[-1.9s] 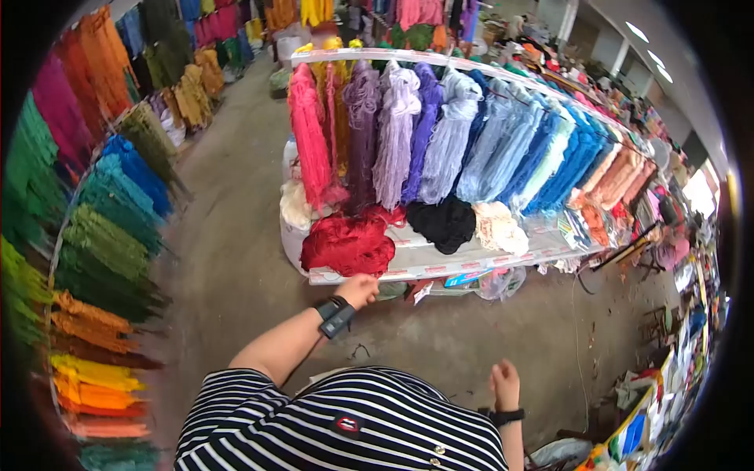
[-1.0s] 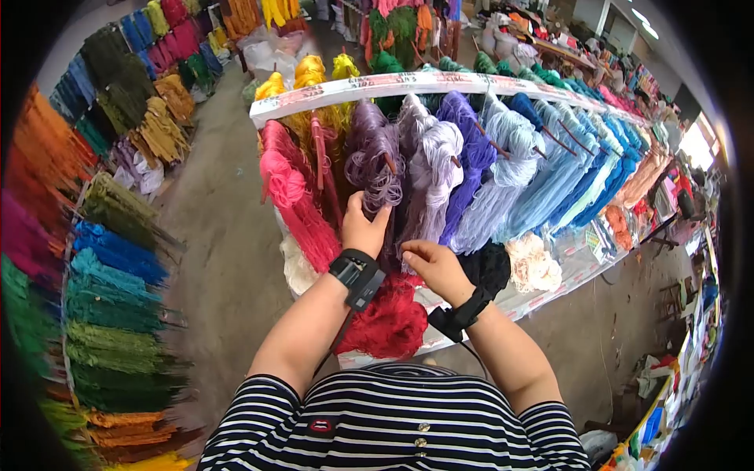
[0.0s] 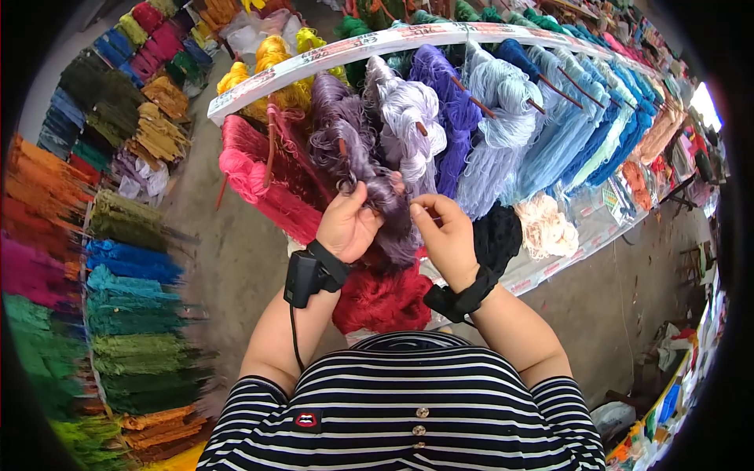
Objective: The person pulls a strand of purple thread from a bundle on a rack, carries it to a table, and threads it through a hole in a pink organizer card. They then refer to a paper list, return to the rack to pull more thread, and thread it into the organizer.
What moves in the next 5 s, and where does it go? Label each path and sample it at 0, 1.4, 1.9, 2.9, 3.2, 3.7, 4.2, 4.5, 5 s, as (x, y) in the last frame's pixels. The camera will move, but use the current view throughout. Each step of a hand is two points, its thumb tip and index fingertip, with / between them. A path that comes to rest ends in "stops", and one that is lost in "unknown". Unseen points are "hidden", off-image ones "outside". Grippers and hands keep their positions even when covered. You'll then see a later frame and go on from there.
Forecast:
purple thread strand: hidden (400, 215) (405, 213) (409, 208) (419, 216) (421, 210) (426, 218) (418, 222) (452, 236)
left hand: (360, 180)/(383, 169) (349, 177)/(371, 167) (378, 186)/(385, 175) (377, 182)/(388, 174) (377, 182)/(389, 171) (378, 182)/(389, 173) (377, 177)/(369, 158) (398, 180)/(388, 175) (367, 159)/(373, 158)
right hand: (412, 215)/(413, 204) (409, 218)/(405, 217) (411, 219)/(408, 217) (415, 212)/(414, 214) (429, 221)/(426, 222) (440, 210)/(435, 206) (456, 221)/(453, 228) (439, 227)/(434, 235) (528, 284)/(527, 287)

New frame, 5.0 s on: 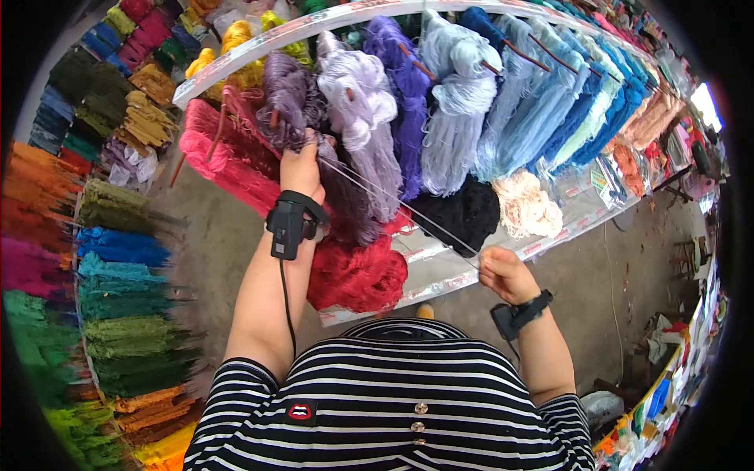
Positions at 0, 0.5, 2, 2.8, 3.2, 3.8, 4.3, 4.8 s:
dusky purple thread bundle: (299, 127) (308, 135) outside hidden hidden hidden hidden hidden
purple thread strand: (403, 206) (496, 304) outside outside outside outside stops
left hand: (310, 130)/(317, 129) (318, 144)/(309, 131) outside outside outside outside outside outside
right hand: (487, 260)/(486, 263) (572, 374)/(568, 377) outside outside unknown

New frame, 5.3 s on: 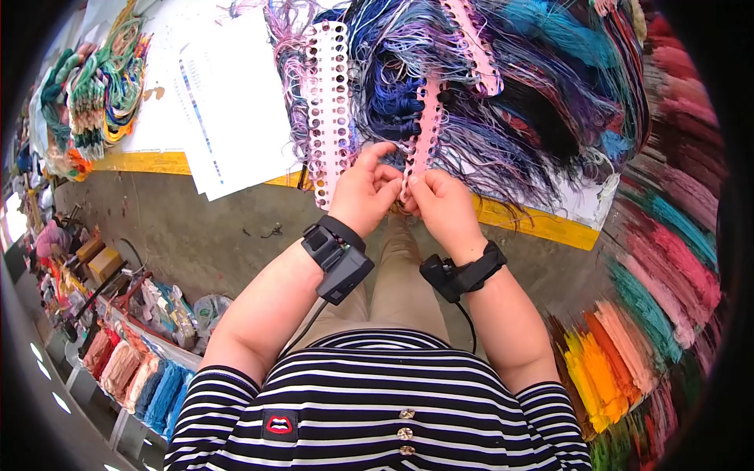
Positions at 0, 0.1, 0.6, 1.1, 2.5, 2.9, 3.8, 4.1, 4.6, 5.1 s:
purple thread strand: (402, 180) (396, 177) (382, 174) (402, 181) (368, 189) hidden hidden hidden hidden hidden
pink thread organizer card: (425, 132) (421, 135) (413, 135) (416, 135) (410, 137) (397, 138) stops
printed paper list sheet: (233, 110) (233, 110) (233, 110) (233, 110) (233, 110) (231, 103) (232, 106) (230, 109) (199, 115) (159, 11)
left hand: (401, 183)/(391, 146) (391, 181)/(385, 147) (366, 174)/(359, 150) (385, 181)/(387, 150) (180, 206)/(184, 199) (183, 149)/(180, 147) (184, 153)/(184, 151) (189, 169)/(190, 169) (152, 167)/(156, 168) (86, 80)/(90, 66)
right hand: (412, 180)/(407, 194) (408, 182)/(409, 187) (411, 181)/(412, 177) (415, 178)/(412, 174) (404, 175)/(401, 174) (286, 175)/(290, 159) (255, 180)/(237, 158) (251, 182)/(232, 158) (251, 197)/(240, 184) (255, 192)/(240, 168)

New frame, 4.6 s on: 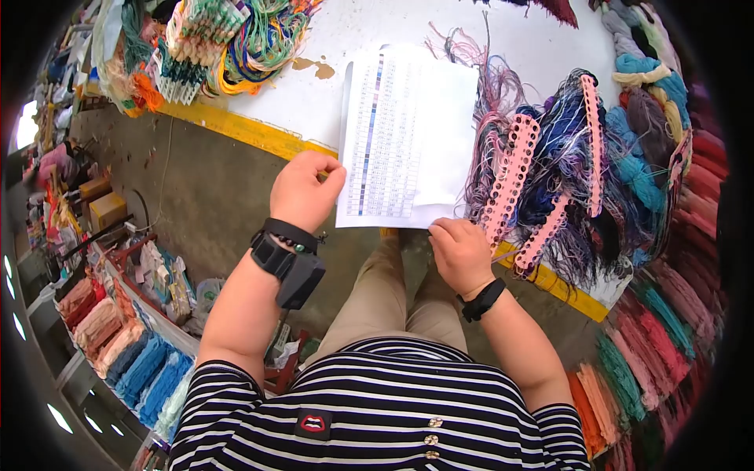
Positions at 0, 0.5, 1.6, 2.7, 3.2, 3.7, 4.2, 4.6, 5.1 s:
printed paper list sheet: (406, 139) (436, 5) (397, 9) stops
left hand: (339, 167)/(334, 167) outside (386, 118)/(396, 110) (376, 128)/(392, 121) (373, 140)/(387, 132) (383, 142)/(396, 133) (383, 144)/(395, 136) (386, 148)/(395, 139) (381, 159)/(389, 152)
right hand: (438, 242)/(434, 228) (439, 238)/(434, 211) stops

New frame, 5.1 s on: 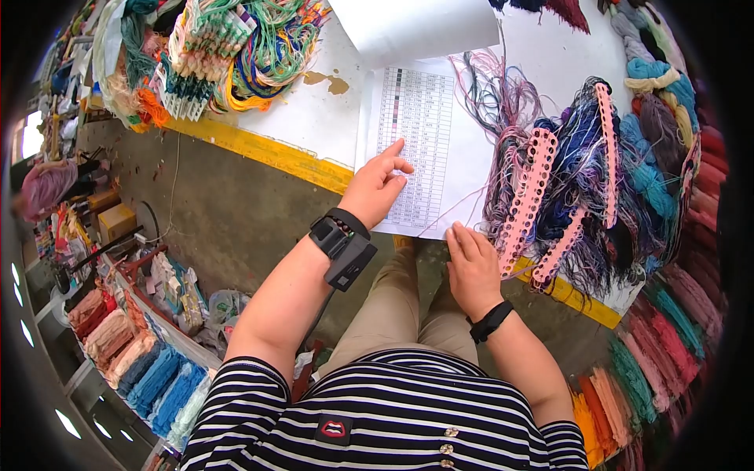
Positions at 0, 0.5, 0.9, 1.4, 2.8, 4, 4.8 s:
left hand: (402, 179)/(409, 171) (397, 189)/(404, 181) (390, 195)/(397, 188) (387, 201)/(395, 194) (283, 354)/(279, 340) outside outside

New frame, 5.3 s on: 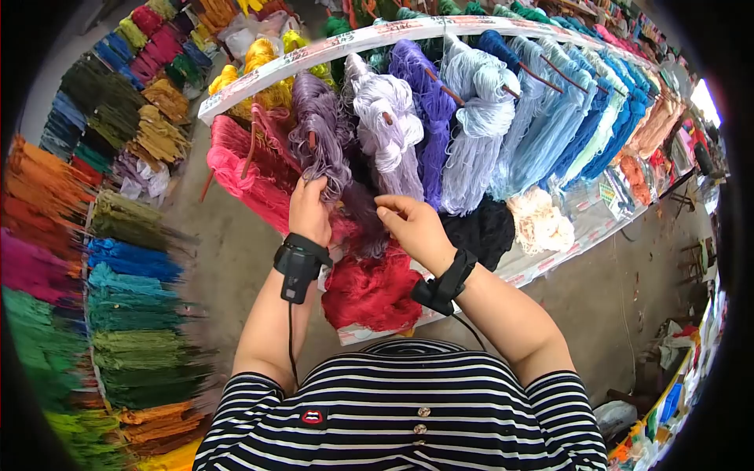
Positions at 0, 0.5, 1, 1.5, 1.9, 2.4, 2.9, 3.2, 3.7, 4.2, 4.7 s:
dusky purple thread bundle: (330, 159) (330, 169) (325, 163) (329, 155) (342, 149) hidden hidden hidden hidden hidden hidden
purple thread strand: hidden hidden (357, 197) (372, 176) (477, 382) outside outside outside outside outside outside
left hand: (318, 177)/(323, 165) (314, 183)/(329, 170) (339, 181)/(332, 164) (344, 177)/(329, 147) (340, 184)/(346, 162) (485, 295)/(465, 269) outside outside outside outside outside
right hand: (381, 213)/(379, 203) (368, 192)/(364, 195) (363, 193)/(361, 195) (399, 174)/(396, 172) (504, 308)/(505, 308) (554, 457)/(550, 454) outside outside outside unknown

